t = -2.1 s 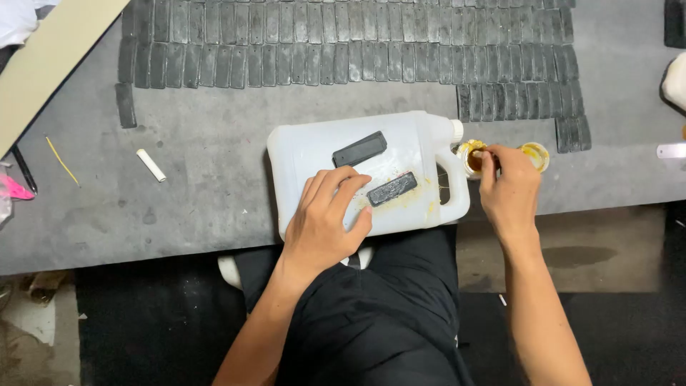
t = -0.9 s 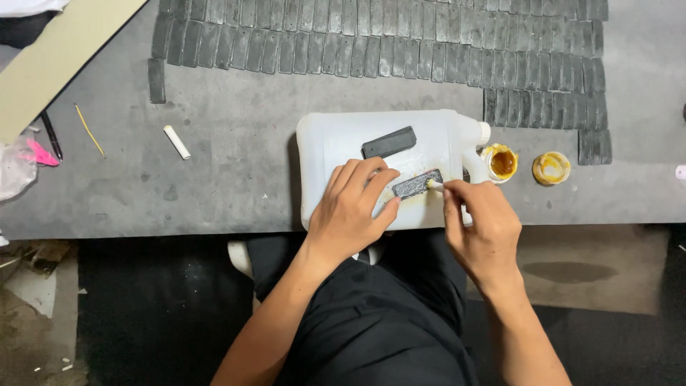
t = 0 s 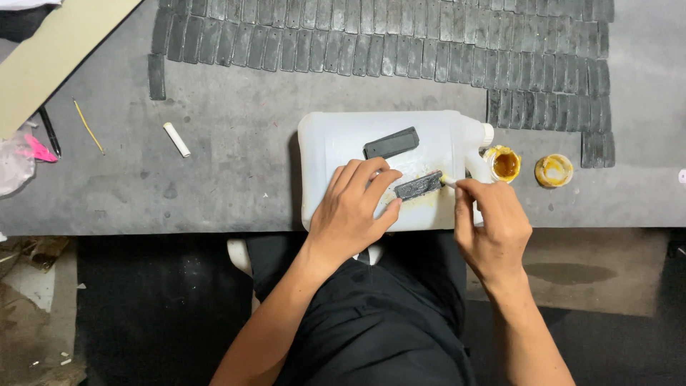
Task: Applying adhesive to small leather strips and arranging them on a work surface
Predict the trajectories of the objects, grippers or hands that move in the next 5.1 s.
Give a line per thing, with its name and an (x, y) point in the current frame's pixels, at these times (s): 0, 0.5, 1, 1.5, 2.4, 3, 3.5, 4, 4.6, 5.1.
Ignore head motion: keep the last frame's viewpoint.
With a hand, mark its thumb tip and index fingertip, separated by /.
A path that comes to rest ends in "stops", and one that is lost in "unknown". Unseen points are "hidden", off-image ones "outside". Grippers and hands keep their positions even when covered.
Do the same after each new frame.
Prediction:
white glue applicator stick: (451, 183) (433, 195) (448, 182) (406, 199) (406, 205) (430, 181) (454, 181) (467, 217) (528, 226) (615, 222)
dark leather strip: (419, 186) (419, 186) (419, 186) (419, 186) (419, 186) (419, 186) (419, 186) (425, 188) (514, 186) (577, 164)
left hand: (397, 197)/(397, 177) (388, 199)/(398, 177) (375, 194)/(393, 171) (362, 195)/(394, 170) (357, 192)/(394, 168) (359, 193)/(397, 168) (386, 195)/(398, 174) (406, 203)/(407, 188) (498, 189)/(514, 173) (579, 144)/(596, 144)
right hand: (463, 186)/(458, 184) (441, 202)/(436, 201) (464, 182)/(460, 181) (420, 203)/(414, 202) (423, 211)/(416, 210) (445, 183)/(439, 182) (469, 182)/(465, 182) (486, 219)/(481, 220) (547, 234)/(543, 229) (621, 237)/(623, 230)

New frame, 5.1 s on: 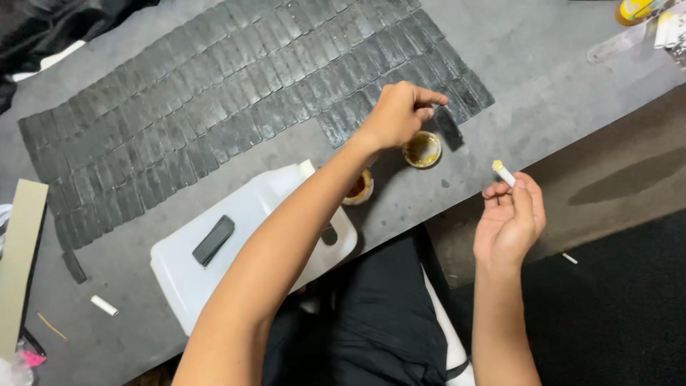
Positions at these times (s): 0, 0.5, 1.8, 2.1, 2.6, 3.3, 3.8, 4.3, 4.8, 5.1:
white glue applicator stick: (505, 174) (494, 132) (487, 125) (487, 121) (489, 119) (498, 118) (480, 161) (453, 133) (418, 180) (424, 197)
dark leather strip: (448, 128) (450, 120) (444, 118) (445, 114) stops
glue-stained jar lid: (422, 149) (422, 149) (422, 149) (422, 149) (422, 149) (422, 149) (422, 149) (422, 149) (394, 183) (388, 182)
left hand: (429, 113)/(445, 104) (428, 111)/(443, 103) (423, 100)/(435, 90) (426, 107)/(434, 102) (429, 104)/(433, 100) (429, 104)/(433, 101) (402, 84)/(403, 87) (192, 238)/(213, 250) (152, 300)/(174, 307) (199, 281)/(175, 262)
right hand: (519, 187)/(518, 178) (508, 139)/(503, 131) (503, 132)/(500, 124) (500, 130)/(497, 122) (502, 128)/(499, 120) (511, 127)/(509, 121) (498, 170)/(495, 163) (470, 136)/(468, 128) (433, 183)/(430, 180) (440, 204)/(439, 197)

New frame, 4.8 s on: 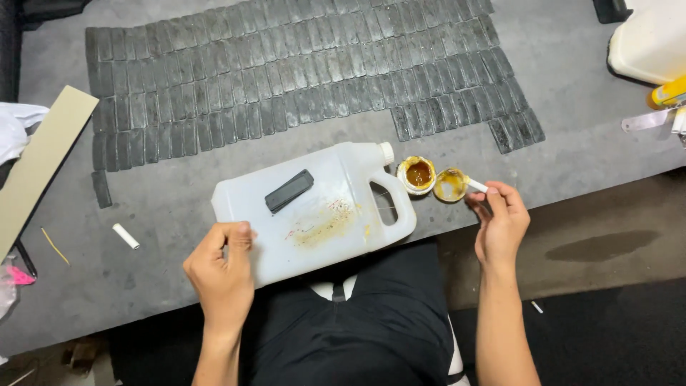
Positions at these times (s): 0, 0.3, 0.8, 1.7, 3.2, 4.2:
white glue applicator stick: (476, 186) (484, 200) (451, 200) (430, 185) (293, 222) (290, 236)
dark leather strip: (289, 190) (288, 190) (286, 189) (308, 219) (315, 218) (315, 218)
left hand: (241, 224)/(251, 240) (278, 222)/(261, 197) (270, 213)/(261, 195) (273, 237)/(283, 241) (234, 234)/(249, 225) (234, 232)/(249, 223)
right hand: (490, 190)/(488, 187) (500, 208)/(499, 202) (465, 205)/(465, 201) (443, 186)/(440, 180) (309, 221)/(296, 220) (304, 236)/(295, 236)

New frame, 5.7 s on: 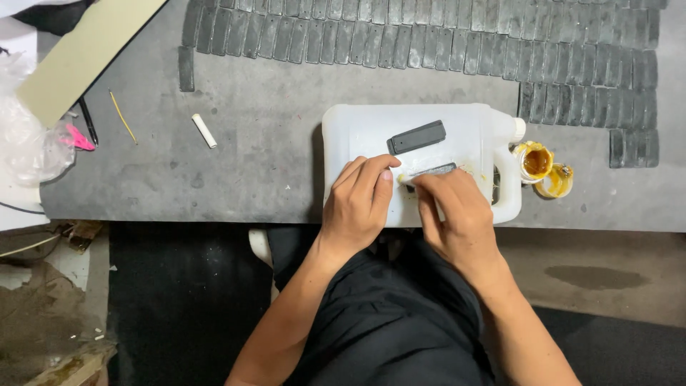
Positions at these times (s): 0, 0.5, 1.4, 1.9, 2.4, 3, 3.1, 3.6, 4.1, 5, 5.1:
white glue applicator stick: (407, 179) (535, 183) (541, 161) (565, 198) outside (457, 181) (460, 174) (449, 167) (458, 179) (445, 174) (443, 177)
left hand: (385, 169)/(399, 162) (386, 174)/(396, 165) (397, 174)/(404, 164) stops
right hand: (423, 186)/(414, 180) (549, 190)/(547, 182) (553, 162)/(554, 161) (580, 197)/(573, 198) outside (471, 185)/(465, 184) (474, 178)/(467, 178) (465, 172)/(459, 171) (471, 181)/(465, 183) (457, 181)/(452, 179) (457, 182)/(452, 182)

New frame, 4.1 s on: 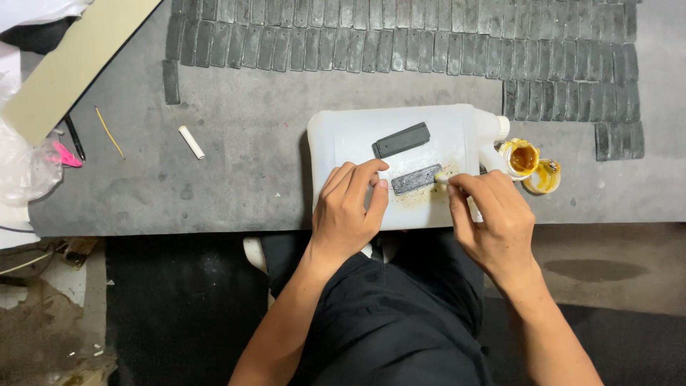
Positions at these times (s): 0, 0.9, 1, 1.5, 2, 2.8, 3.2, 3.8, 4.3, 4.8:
white glue applicator stick: (443, 179) (430, 175) (428, 178) (485, 207) (530, 219) (618, 234) (638, 188) (639, 179) (637, 169) (640, 167)
dark leather strip: (417, 179) (417, 179) (417, 179) (418, 179) (428, 181) (609, 172) (564, 158) (581, 152) (597, 145) (600, 143)
left hand: (382, 179)/(386, 167) (382, 179)/(386, 167) (381, 179)/(386, 167) (403, 195)/(398, 180) (416, 200)/(421, 184) (622, 156)/(638, 152) (575, 137)/(588, 136) (587, 125)/(599, 126) (597, 129)/(602, 124) (596, 126)/(602, 123)
right hand: (455, 181)/(450, 183) (442, 181)/(436, 180) (441, 182)/(436, 183) (501, 210)/(497, 211) (549, 226)/(546, 222) (624, 248)/(627, 240) (642, 201)/(646, 193) (646, 192)/(647, 185) (643, 184)/(643, 177) (646, 181)/(645, 176)

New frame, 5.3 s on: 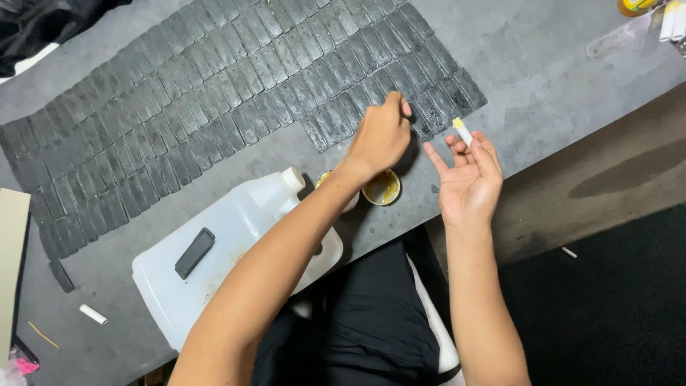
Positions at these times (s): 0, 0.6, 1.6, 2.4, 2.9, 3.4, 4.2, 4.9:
white glue applicator stick: (463, 132) (460, 139) (380, 222) (338, 202) (340, 184) (347, 184) (350, 223) (191, 293)
dark leather strip: (194, 253) (194, 253) (189, 250) (232, 272) (227, 275) (223, 278) (218, 280) (218, 280)
left hand: (402, 119)/(407, 115) (406, 121)/(409, 117) (162, 270)/(149, 253) (209, 302)/(188, 286) (182, 303)/(182, 287) (175, 306)/(177, 293) (171, 309)/(170, 296) (143, 311)/(121, 289)
right hand: (475, 144)/(474, 136) (472, 150)/(471, 143) (385, 234)/(390, 217) (345, 200)/(340, 199) (340, 183)/(341, 182) (358, 174)/(358, 183) (360, 234)/(367, 221) (196, 293)/(193, 290)

